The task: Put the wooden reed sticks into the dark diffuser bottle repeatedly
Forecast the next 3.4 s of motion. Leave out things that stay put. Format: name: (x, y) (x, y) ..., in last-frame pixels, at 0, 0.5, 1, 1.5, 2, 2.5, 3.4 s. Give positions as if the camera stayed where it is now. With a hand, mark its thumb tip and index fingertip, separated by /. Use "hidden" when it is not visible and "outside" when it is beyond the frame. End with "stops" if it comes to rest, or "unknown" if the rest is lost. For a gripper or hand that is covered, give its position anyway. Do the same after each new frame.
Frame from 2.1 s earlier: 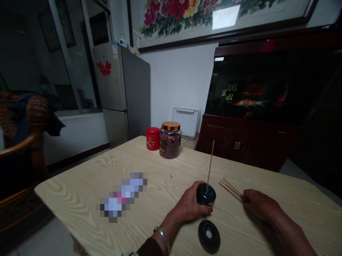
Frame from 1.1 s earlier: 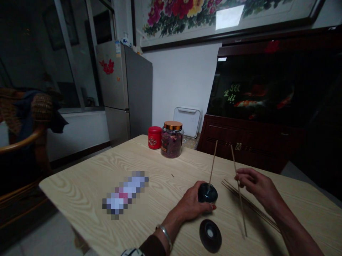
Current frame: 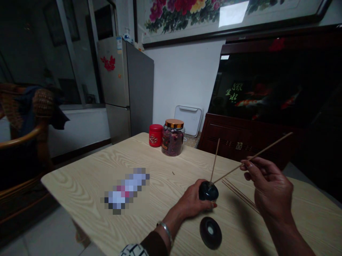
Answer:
wooden reed stick: (251, 159) (233, 161) (227, 164) stops
wooden reed stick: hidden hidden hidden hidden (234, 198) (234, 199) (247, 154)
right hand: (247, 161)/(250, 159) (228, 167)/(230, 164) (247, 192)/(249, 196) (249, 202)/(250, 205) (238, 197)/(239, 202) (240, 201)/(239, 202) (239, 159)/(241, 161)

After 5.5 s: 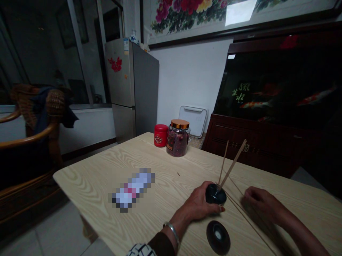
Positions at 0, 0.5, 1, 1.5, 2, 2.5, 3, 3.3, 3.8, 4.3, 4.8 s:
wooden reed stick: (243, 196) (277, 155) (243, 158) hidden hidden hidden hidden hidden hidden hidden hidden
wooden reed stick: hidden hidden hidden hidden (240, 207) (249, 199) (268, 157) (238, 160) hidden hidden hidden
wooden reed stick: hidden hidden hidden hidden hidden (251, 219) (251, 219) (251, 219) (243, 211) (252, 203) (268, 162)
right hand: (245, 196)/(249, 201) (266, 160)/(269, 161) (237, 166)/(238, 167) (243, 195)/(248, 199) (248, 217)/(245, 215) (247, 189)/(251, 194) (255, 166)/(255, 167) (231, 173)/(231, 174) (252, 215)/(250, 213) (248, 195)/(253, 200) (261, 165)/(262, 167)

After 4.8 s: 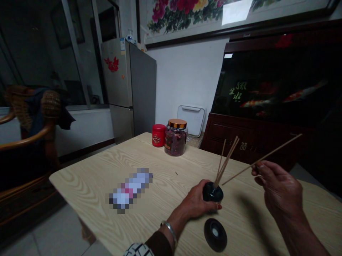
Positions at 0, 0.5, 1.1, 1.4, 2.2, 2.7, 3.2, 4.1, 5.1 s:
dark glass diffuser bottle: (213, 193) (213, 193) (214, 182) (214, 173) (230, 183) (230, 183) (230, 183) (212, 193) (212, 194)
wooden reed stick: (262, 159) (228, 163) hidden hidden hidden hidden hidden hidden hidden
bunch of wooden reed sticks: hidden hidden (229, 151) (226, 145) (243, 144) (243, 144) (243, 144) (232, 164) (263, 234)
left hand: (223, 211)/(214, 186) (223, 210)/(215, 186) (217, 205)/(205, 175) (214, 200)/(208, 179) (215, 147)/(209, 100) (207, 170)/(204, 129) (207, 170)/(210, 153) (221, 217)/(218, 186) (220, 216)/(215, 187)
right hand: (256, 162)/(257, 164) (224, 173)/(225, 175) (214, 183)/(215, 175) (215, 173)/(219, 164) outside outside/(336, 134) (270, 174)/(252, 160) (214, 182)/(210, 178) (217, 251)/(213, 215)

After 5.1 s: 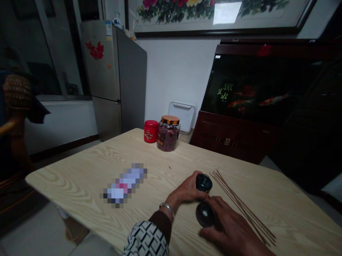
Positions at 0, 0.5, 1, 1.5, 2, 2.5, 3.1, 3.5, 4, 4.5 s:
dark glass diffuser bottle: (204, 183) (203, 183) (201, 182) (201, 182) (201, 182) (201, 183) (200, 183) (201, 183) (202, 183) (205, 192)
dark round bottle cap: (205, 214) (222, 186) (207, 171) (207, 173) (207, 173) (207, 174) (206, 175) (207, 174) (206, 174) (209, 177)
left hand: (209, 201)/(205, 177) (209, 200)/(204, 177) (209, 200)/(204, 177) (209, 199)/(205, 177) (210, 199)/(205, 177) (210, 199)/(205, 176) (210, 199)/(205, 176) (209, 199)/(205, 177) (210, 199)/(206, 177) (188, 175)/(187, 166)
right hand: (208, 227)/(204, 200) (223, 188)/(222, 177) (207, 175)/(213, 171) (205, 178)/(204, 166) (209, 179)/(205, 162) (210, 182)/(214, 157) (209, 182)/(212, 157) (205, 177)/(203, 167) (205, 176)/(205, 167) (203, 182)/(205, 172)

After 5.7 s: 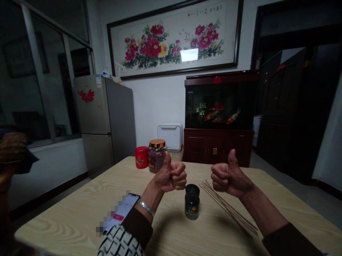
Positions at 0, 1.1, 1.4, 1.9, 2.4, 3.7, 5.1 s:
dark glass diffuser bottle: (192, 206) (192, 201) (193, 201) (192, 200) (192, 199) stops
dark round bottle cap: (192, 191) (189, 188) (187, 189) (188, 189) (190, 187) (196, 174) (195, 233)
left hand: (167, 150)/(172, 174) (198, 213)/(196, 195) (198, 211)/(195, 194) (198, 211)/(195, 194) (198, 211)/(195, 193) (199, 210)/(194, 193) (199, 206)/(192, 191)
right hand: (229, 149)/(228, 176) (186, 192)/(191, 188) (192, 201)/(184, 178) (189, 201)/(184, 178) (189, 191)/(188, 180) (195, 180)/(193, 170) (207, 210)/(208, 213)

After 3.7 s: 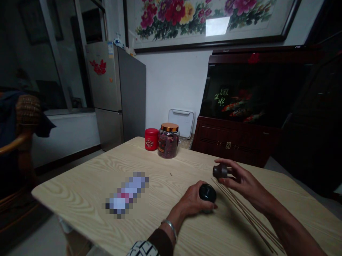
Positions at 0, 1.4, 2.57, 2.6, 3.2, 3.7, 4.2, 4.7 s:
dark round bottle cap: (220, 171) (207, 231) stops
wooden reed stick: hidden hidden (239, 146) (236, 147) (215, 157) (219, 163) stops
right hand: (222, 179)/(217, 165) (227, 213)/(227, 215) (229, 158)/(230, 161) (227, 159)/(229, 162) (213, 175)/(214, 176) (227, 183)/(228, 187) (237, 201)/(234, 199) (236, 200)/(233, 198)

